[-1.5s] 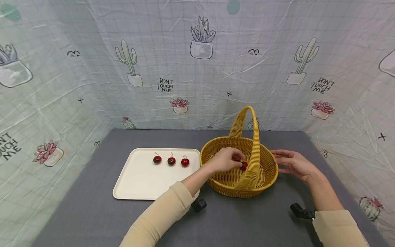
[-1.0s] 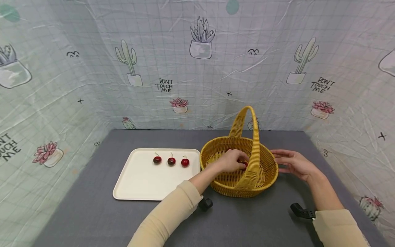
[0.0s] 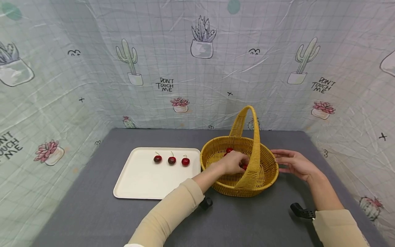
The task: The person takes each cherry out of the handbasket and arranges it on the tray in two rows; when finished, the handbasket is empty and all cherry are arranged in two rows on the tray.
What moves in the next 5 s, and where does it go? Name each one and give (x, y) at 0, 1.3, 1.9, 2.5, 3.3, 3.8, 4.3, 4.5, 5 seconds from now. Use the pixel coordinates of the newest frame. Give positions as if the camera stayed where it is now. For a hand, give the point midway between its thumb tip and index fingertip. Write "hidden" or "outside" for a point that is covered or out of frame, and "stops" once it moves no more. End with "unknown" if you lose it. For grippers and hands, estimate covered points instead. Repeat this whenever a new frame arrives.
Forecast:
red cherry: (244, 167) (233, 160) (220, 154) (205, 148) (185, 147) (170, 145) (164, 147) (164, 148) (162, 151)
left hand: (246, 169) (233, 161) (221, 156) (205, 149) (185, 148) (168, 145) (163, 147) (163, 148) (162, 151)

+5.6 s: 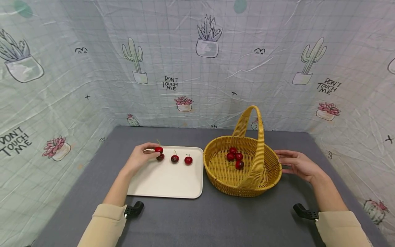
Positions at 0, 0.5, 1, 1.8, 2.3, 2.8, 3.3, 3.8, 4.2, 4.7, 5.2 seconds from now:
red cherry: (159, 150) (154, 151) (148, 153) (146, 157) stops
left hand: (158, 151) (153, 151) (148, 153) (145, 157) (144, 156) (143, 153) (156, 149) (177, 152) (192, 155) (208, 156) (222, 161)

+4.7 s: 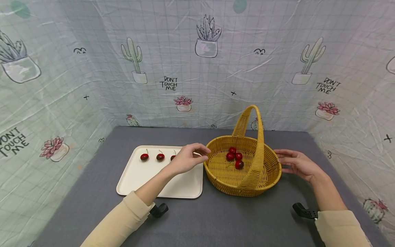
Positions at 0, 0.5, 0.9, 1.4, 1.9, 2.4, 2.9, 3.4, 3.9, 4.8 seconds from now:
red cherry: (239, 165) (239, 165) (239, 165) (239, 165) (239, 165) (239, 165) (240, 166) (240, 166) (237, 160) (225, 157)
left hand: (208, 156) (222, 161) (229, 161) (233, 161) (237, 161) (241, 165) (241, 168) (240, 169) (238, 162) (225, 159)

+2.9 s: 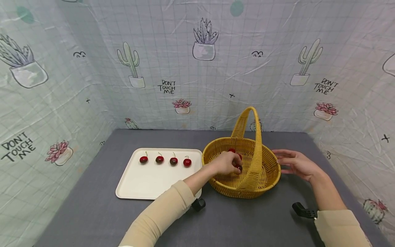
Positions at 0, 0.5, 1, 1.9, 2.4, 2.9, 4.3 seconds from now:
red cherry: (239, 167) (239, 168) (236, 162) (224, 159) (215, 158) (208, 156) (185, 170)
left hand: (240, 169) (239, 171) (237, 163) (224, 161) (216, 160) (208, 157) (185, 173)

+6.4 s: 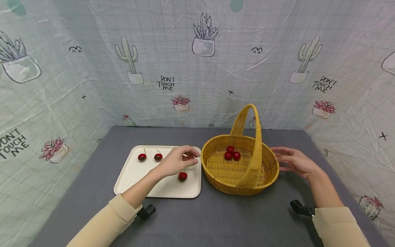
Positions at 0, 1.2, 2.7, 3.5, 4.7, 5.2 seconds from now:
red cherry: (228, 156) (228, 156) (230, 158) (227, 156) (208, 152) (197, 154)
left hand: (197, 160) (227, 153) (231, 159) (229, 157) (208, 154) (198, 156)

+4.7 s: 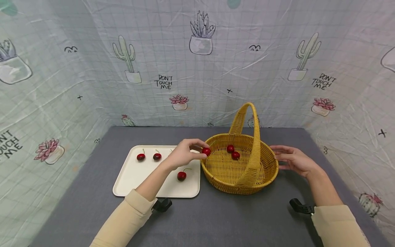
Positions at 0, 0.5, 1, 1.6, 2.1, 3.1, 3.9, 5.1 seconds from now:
red cherry: (206, 152) (196, 154) (185, 157) (179, 163) (173, 168) (166, 174) stops
left hand: (206, 153) (196, 155) (186, 159) (180, 164) (174, 170) (168, 177) (166, 177) (192, 154)

